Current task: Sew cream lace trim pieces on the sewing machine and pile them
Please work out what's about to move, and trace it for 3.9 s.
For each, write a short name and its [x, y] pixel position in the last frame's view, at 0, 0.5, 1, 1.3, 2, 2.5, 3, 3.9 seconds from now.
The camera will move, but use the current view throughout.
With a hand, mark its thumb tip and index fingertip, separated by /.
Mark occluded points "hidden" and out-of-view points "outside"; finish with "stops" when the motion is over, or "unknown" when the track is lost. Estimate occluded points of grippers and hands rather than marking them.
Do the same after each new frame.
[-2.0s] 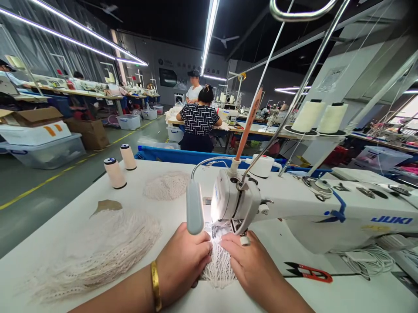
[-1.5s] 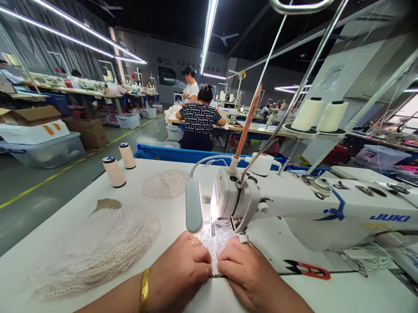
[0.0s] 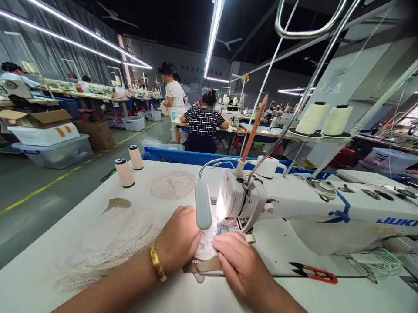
cream lace piece: [207, 243] [196, 280] [204, 280] [206, 278] [205, 277] [210, 278] [210, 277] [212, 280]
left hand: [204, 224]/[208, 230] [195, 251]/[194, 248] [209, 249]/[207, 246] [219, 250]/[209, 257] [219, 244]/[211, 254] [219, 245]/[215, 252] [218, 248]/[215, 258] [221, 254]/[214, 257]
right hand: [225, 254]/[209, 247] [222, 265]/[216, 274] [221, 252]/[220, 250] [225, 249]/[222, 249] [223, 251]/[223, 249] [227, 247]/[224, 255] [223, 246]/[224, 252] [227, 249]/[227, 260]

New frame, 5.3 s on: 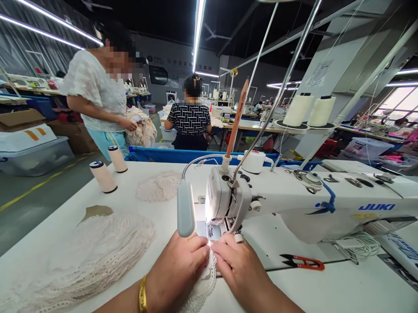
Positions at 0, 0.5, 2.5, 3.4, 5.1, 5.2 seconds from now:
cream lace piece: [204, 280] [203, 265] [203, 238] [205, 246] [204, 233] [203, 230]
left hand: [206, 251]/[211, 260] [205, 243]/[212, 247] unknown
right hand: [222, 251]/[212, 258] [225, 246]/[211, 242] [219, 238]/[212, 245] [222, 257]/[210, 263] [221, 254]/[205, 248] [210, 267]/[198, 256]

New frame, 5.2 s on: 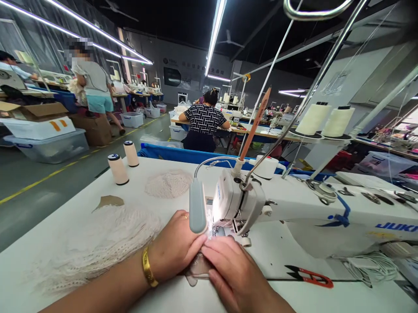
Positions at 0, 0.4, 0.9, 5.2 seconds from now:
cream lace piece: [209, 230] [223, 252] [221, 248] hidden
right hand: [214, 266]/[203, 254] [236, 247]/[234, 256] [231, 260]/[224, 264] [221, 260]/[211, 265]

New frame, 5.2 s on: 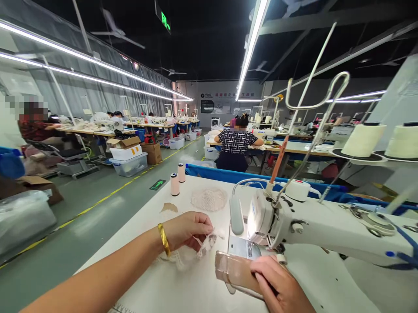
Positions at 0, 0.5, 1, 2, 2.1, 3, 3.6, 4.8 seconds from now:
cream lace piece: hidden [259, 288] [254, 288] [259, 301] [255, 303] outside outside hidden
right hand: [259, 273]/[249, 275] [271, 281]/[253, 272] [262, 283]/[262, 282] [268, 288]/[263, 289] [272, 308]/[261, 301] outside outside unknown

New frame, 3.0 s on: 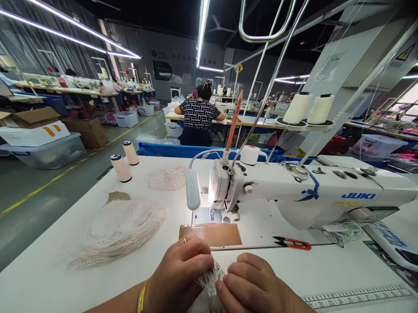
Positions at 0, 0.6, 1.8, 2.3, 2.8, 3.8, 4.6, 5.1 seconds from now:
cream lace piece: [209, 287] [210, 293] hidden hidden [215, 255] [216, 249] [216, 248] [215, 237]

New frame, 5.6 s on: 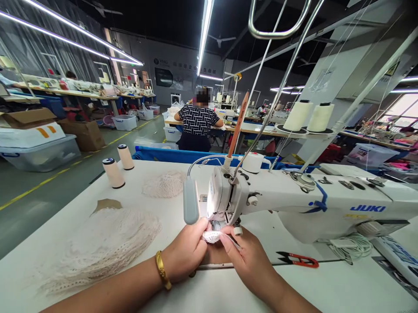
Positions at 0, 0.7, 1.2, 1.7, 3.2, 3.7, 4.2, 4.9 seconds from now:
cream lace piece: [212, 236] [211, 235] [213, 233] [212, 246] [213, 235] [213, 231] [211, 225] [209, 251]
left hand: [202, 239]/[206, 240] [211, 249]/[207, 248] [217, 233]/[205, 245] [212, 262]/[212, 275] [207, 245]/[212, 252] [203, 252]/[213, 254] unknown
right hand: [225, 234]/[218, 239] [223, 227]/[219, 235] [222, 224]/[218, 230] [211, 277]/[223, 276] [215, 264]/[217, 262] [218, 257]/[220, 261] [221, 246]/[217, 244] [222, 248]/[210, 248]

